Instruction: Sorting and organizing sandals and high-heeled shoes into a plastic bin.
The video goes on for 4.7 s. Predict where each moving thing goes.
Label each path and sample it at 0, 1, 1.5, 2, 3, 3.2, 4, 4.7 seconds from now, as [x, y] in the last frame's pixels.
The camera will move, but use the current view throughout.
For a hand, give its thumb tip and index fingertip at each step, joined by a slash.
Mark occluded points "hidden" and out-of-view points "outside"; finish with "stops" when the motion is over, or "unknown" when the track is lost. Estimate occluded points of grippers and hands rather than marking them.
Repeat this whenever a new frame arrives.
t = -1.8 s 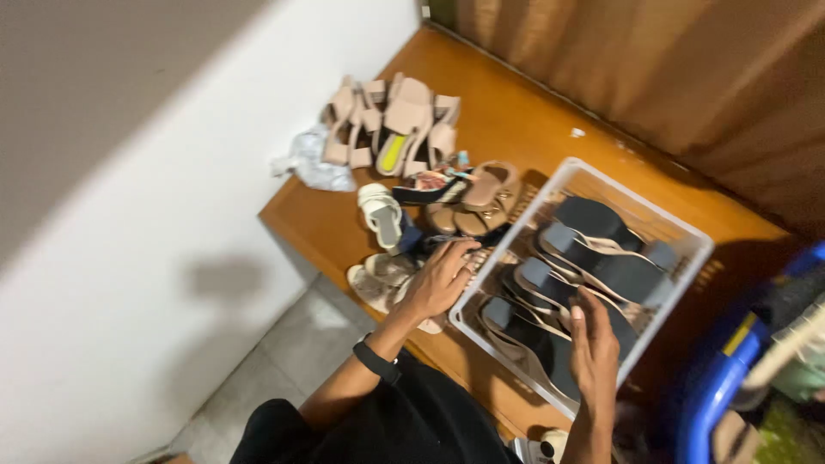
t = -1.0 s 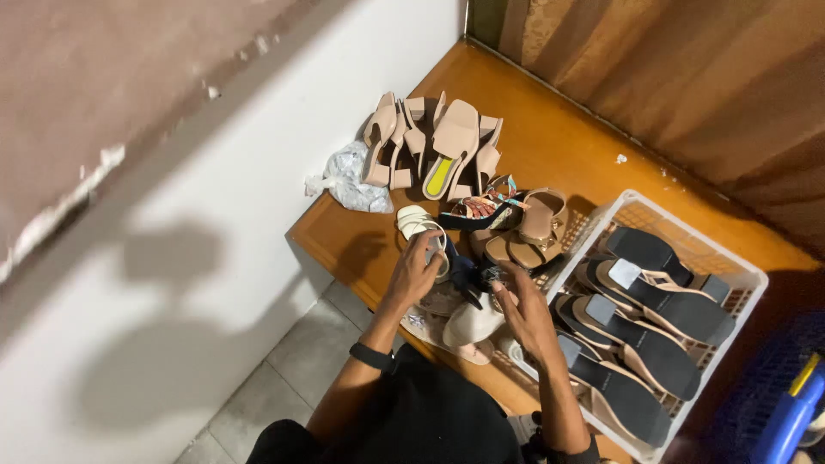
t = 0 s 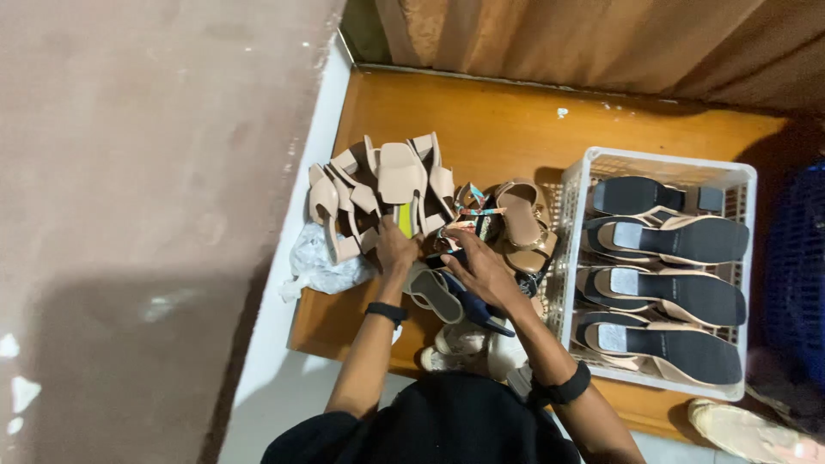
beige heeled mule with yellow-green insole: [401, 184] [539, 280] [578, 289] [655, 284] [692, 175] [679, 178] [672, 187] [663, 196]
left hand: [419, 236]/[391, 218] [500, 324]/[509, 280] [542, 287]/[546, 283] [639, 319]/[625, 272] [654, 185]/[658, 149] [642, 183]/[647, 150] [622, 192]/[627, 160] [600, 271]/[600, 239]
right hand: [444, 258]/[448, 230] [582, 292]/[616, 238] [664, 301]/[659, 292] [750, 306]/[737, 297] [761, 204]/[773, 185] [740, 208]/[749, 190] [733, 210]/[736, 200] [692, 286]/[695, 245]

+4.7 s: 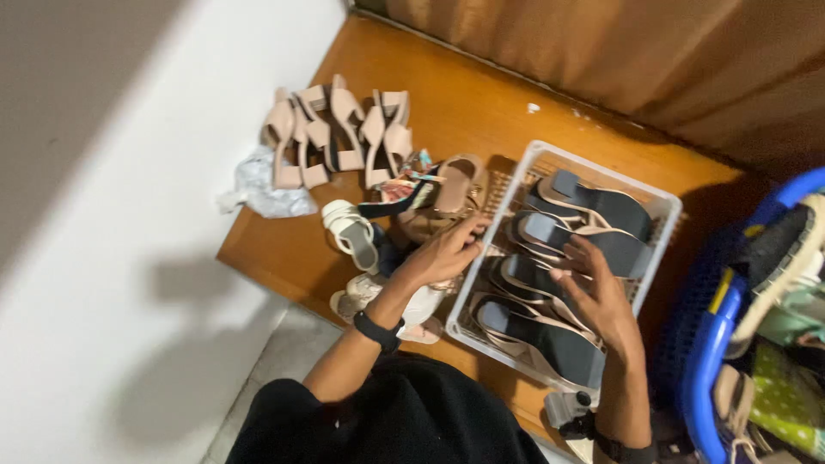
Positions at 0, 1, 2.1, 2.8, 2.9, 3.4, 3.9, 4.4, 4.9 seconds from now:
beige block-heel mule with black sole: [374, 139] [374, 139] [344, 137] [402, 204] [413, 231] [473, 283] [507, 331] [557, 252] [615, 180]
left hand: [479, 245]/[486, 215] [341, 224]/[341, 214] [350, 171]/[340, 162] [365, 233]/[362, 225] [377, 251]/[386, 234] [429, 289]/[435, 274] [508, 297]/[509, 281] [504, 213]/[503, 199] [552, 160]/[544, 146]
right hand: [555, 274]/[573, 239] [358, 246]/[375, 215] [360, 224]/[377, 195] [418, 248]/[451, 206] [431, 257]/[464, 214] [501, 289]/[508, 265] [523, 322]/[526, 291] [629, 315]/[637, 282] [675, 233]/[712, 204]

